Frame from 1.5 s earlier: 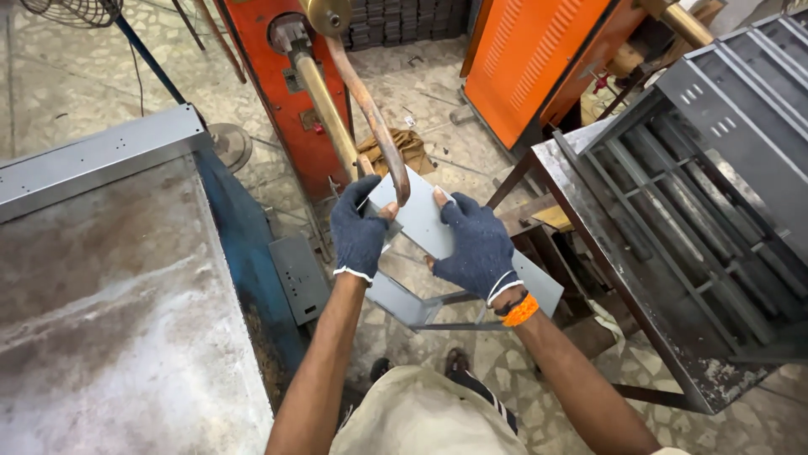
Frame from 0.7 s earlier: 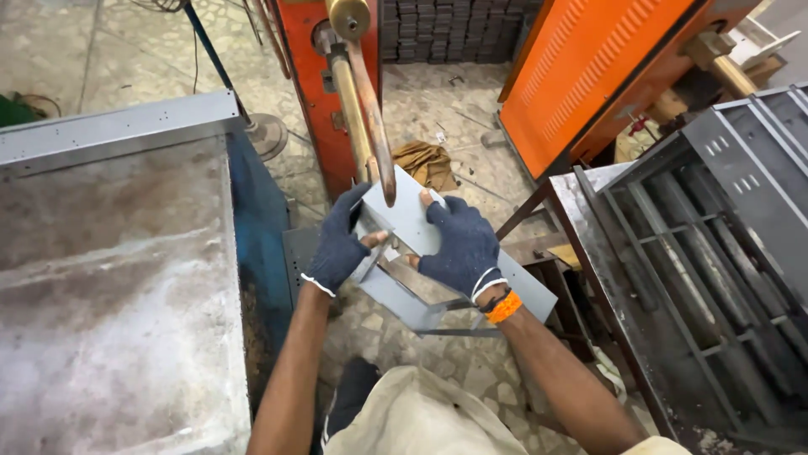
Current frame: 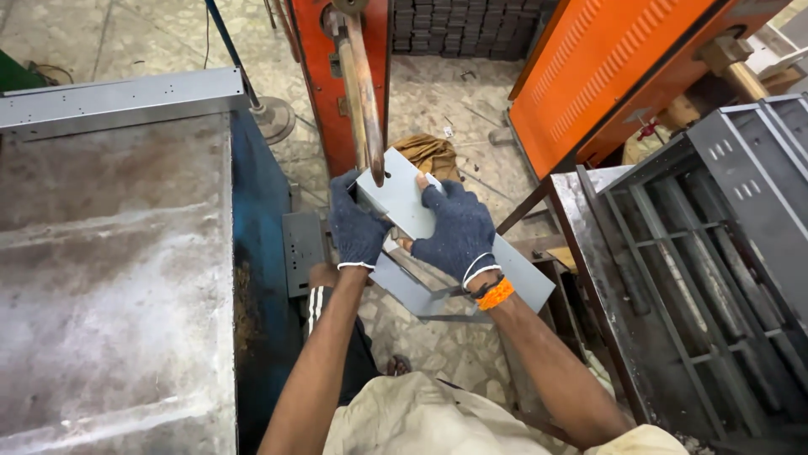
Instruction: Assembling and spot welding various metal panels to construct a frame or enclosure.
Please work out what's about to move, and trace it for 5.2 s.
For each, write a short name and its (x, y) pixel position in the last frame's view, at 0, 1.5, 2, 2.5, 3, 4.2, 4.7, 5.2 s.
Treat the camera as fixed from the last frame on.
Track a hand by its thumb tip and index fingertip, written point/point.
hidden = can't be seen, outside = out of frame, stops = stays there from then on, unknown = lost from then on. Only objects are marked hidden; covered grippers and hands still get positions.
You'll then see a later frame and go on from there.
gray sheet-metal enclosure frame: (442, 246) (440, 245) (435, 235) (437, 235) (448, 238) (447, 242) (451, 238) (469, 203)
left hand: (400, 204)/(361, 176) (400, 209)/(367, 179) (395, 201)/(360, 172) (391, 201)/(359, 169) (406, 225)/(370, 190) (405, 231)/(371, 191) (410, 227)/(374, 187) (419, 220)/(375, 191)
right hand: (403, 243)/(420, 176) (403, 247)/(424, 177) (396, 238)/(426, 161) (395, 234)/(425, 160) (420, 246)/(434, 163) (417, 255)/(440, 176) (422, 247)/(443, 166) (442, 229)/(434, 150)

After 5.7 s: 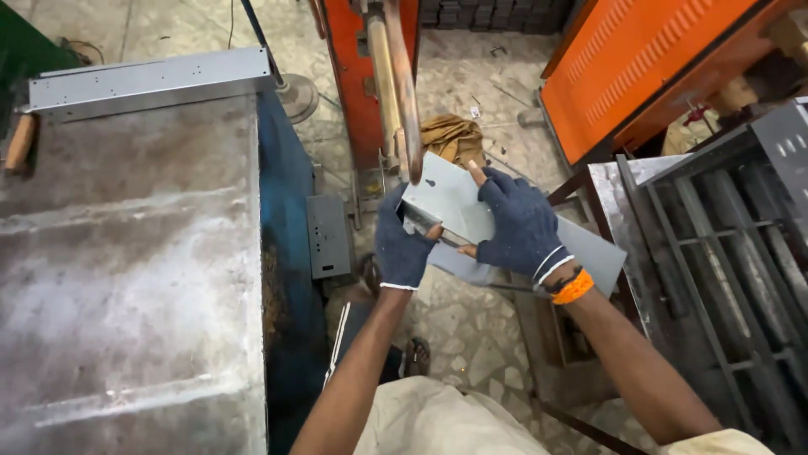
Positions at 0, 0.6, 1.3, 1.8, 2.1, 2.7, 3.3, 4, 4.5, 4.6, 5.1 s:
gray sheet-metal enclosure frame: (495, 236) (473, 280) (495, 317) (562, 369) (629, 380) (692, 374) (684, 352) (664, 321) (656, 249) (655, 240) (622, 257)
small flat metal strip: (419, 220) hidden hidden hidden hidden hidden (591, 210) (664, 217) (791, 319) (798, 331) outside
left hand: (443, 223)/(402, 185) (430, 241)/(404, 200) (438, 277)/(405, 236) (463, 294)/(473, 275) (540, 284)/(548, 272) (596, 286)/(609, 269) (588, 225)/(586, 237) (654, 229)/(647, 239) (729, 320)/(761, 301) (735, 331)/(770, 311) outside/(782, 95)
right hand: (465, 249)/(469, 164) (447, 279)/(474, 197) (463, 319)/(494, 235) (527, 374)/(585, 294) (593, 382)/(681, 311) (671, 370)/(768, 313) (696, 365)/outside outside (657, 325)/(680, 316) (656, 323)/(664, 320) (648, 362)/(657, 380)

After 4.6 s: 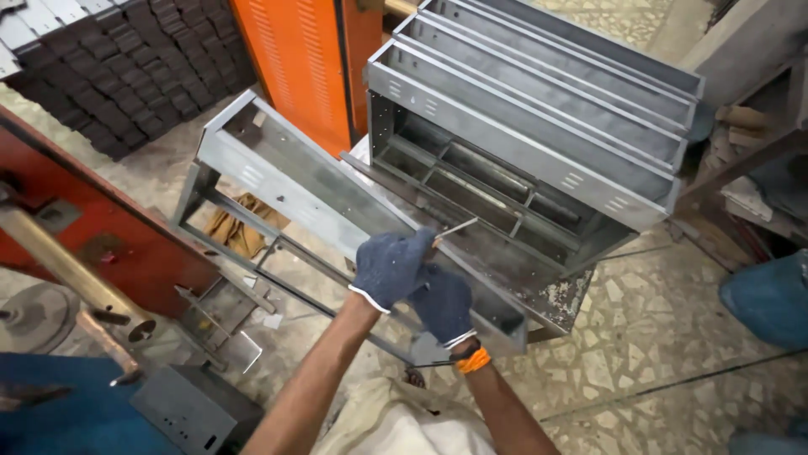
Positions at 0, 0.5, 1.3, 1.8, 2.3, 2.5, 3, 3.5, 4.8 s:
gray sheet-metal enclosure frame: (341, 240) (356, 256) (324, 329) (328, 329) (330, 326) (333, 327) (331, 345) (308, 387) outside
small flat metal strip: (454, 230) (260, 74) (375, 235) (347, 220) (335, 226) (333, 228) (333, 251) (284, 307) (29, 411)
left hand: (430, 260)/(430, 232) (263, 97)/(276, 109) (368, 244)/(368, 266) (338, 232)/(346, 259) (327, 239)/(337, 263) (327, 239)/(337, 263) (324, 265)/(333, 292) (276, 322)/(294, 347) (21, 432)/(55, 441)
right hand: (405, 287)/(410, 279) (435, 311)/(452, 316) (416, 341)/(431, 308) (411, 277)/(415, 256) (386, 301)/(402, 260) (387, 298)/(412, 257) (380, 302)/(387, 262) (350, 340)/(328, 290) (175, 368)/(165, 319)

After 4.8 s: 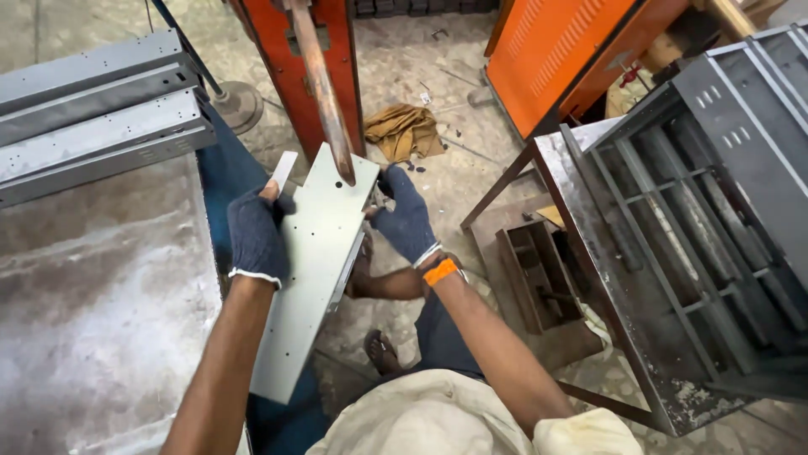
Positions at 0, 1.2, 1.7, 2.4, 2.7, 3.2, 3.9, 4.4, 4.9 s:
gray sheet-metal enclosure frame: (316, 265) (323, 271) (324, 272) (320, 272) (318, 275) (313, 285) (308, 285) (317, 282) (315, 264)
small flat metal strip: (283, 172) hidden (401, 190) (379, 160) (373, 168) (381, 174) hidden hidden hidden
left hand: (272, 183)/(284, 205) (319, 233)/(307, 203) (325, 208)/(315, 184) (326, 205)/(314, 182) (325, 202)/(316, 179) (322, 212)/(311, 189) (322, 214)/(313, 194) (321, 202)/(314, 185) (309, 192)/(300, 206)
right hand: (367, 210)/(386, 168) (407, 230)/(406, 222) (399, 190)/(399, 183) (374, 175)/(363, 165) (379, 181)/(364, 168) (373, 193)/(362, 179) (352, 225)/(376, 182) (358, 218)/(375, 178) (365, 240)/(380, 191)

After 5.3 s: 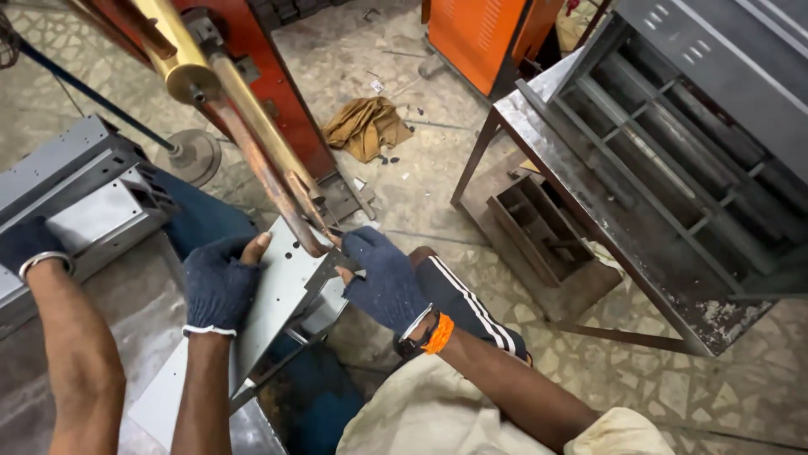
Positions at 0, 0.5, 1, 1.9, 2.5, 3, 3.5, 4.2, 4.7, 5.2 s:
gray sheet-metal enclosure frame: (259, 329) (256, 328) (291, 331) (323, 340) (367, 361) (404, 330) (447, 315) (471, 292) (477, 298) (452, 303)
small flat metal strip: hidden hidden hidden (365, 244) (418, 251) (469, 238) (503, 221) (507, 195) (533, 208) (505, 214)
left hand: (266, 237)/(257, 246) (266, 239)/(256, 247) (250, 239)/(246, 274) (271, 272)/(274, 282) (331, 266)/(324, 267) (389, 237)/(377, 241) (483, 236)/(465, 206) (517, 207)/(504, 218) (544, 223)/(528, 233) (517, 229)/(503, 239)
right hand: (338, 272)/(336, 239) (349, 265)/(341, 243) (357, 255)/(353, 245) (364, 245)/(371, 238) (417, 256)/(413, 247) (478, 244)/(481, 242) (521, 214)/(524, 210) (558, 260)/(553, 244) (591, 270)/(564, 254) (523, 310)/(534, 292)

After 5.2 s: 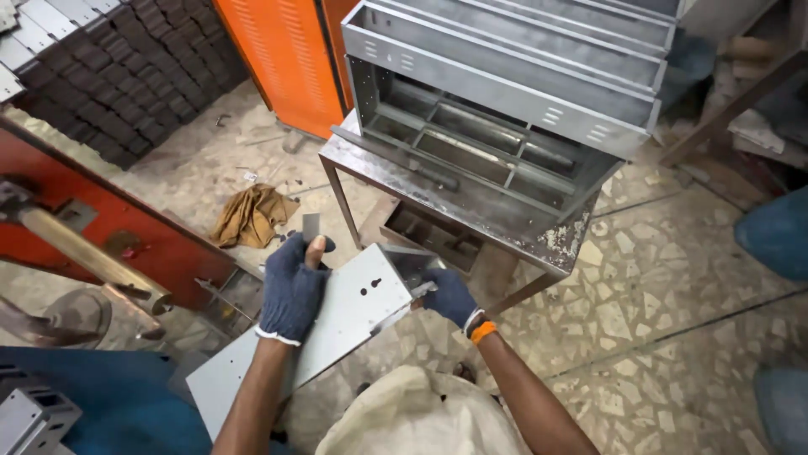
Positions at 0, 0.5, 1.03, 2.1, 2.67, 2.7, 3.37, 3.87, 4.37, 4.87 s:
gray sheet-metal enclosure frame: (328, 326) (391, 313) (552, 174) outside outside outside outside outside (435, 22) (435, 22)
small flat metal strip: (311, 230) (278, 228) (305, 118) outside outside outside (294, 1) (298, 40) (338, 202) (274, 327)
left hand: (321, 238)/(325, 251) (292, 233)/(303, 242) (325, 121)/(345, 127) outside outside/(340, 10) outside/(340, 8) (305, 2)/(306, 9) (307, 39)/(304, 39) (337, 195)/(341, 205) (281, 313)/(288, 311)
right hand: (414, 304)/(418, 284) (437, 334)/(468, 312) (581, 82)/(608, 109) outside outside outside unknown

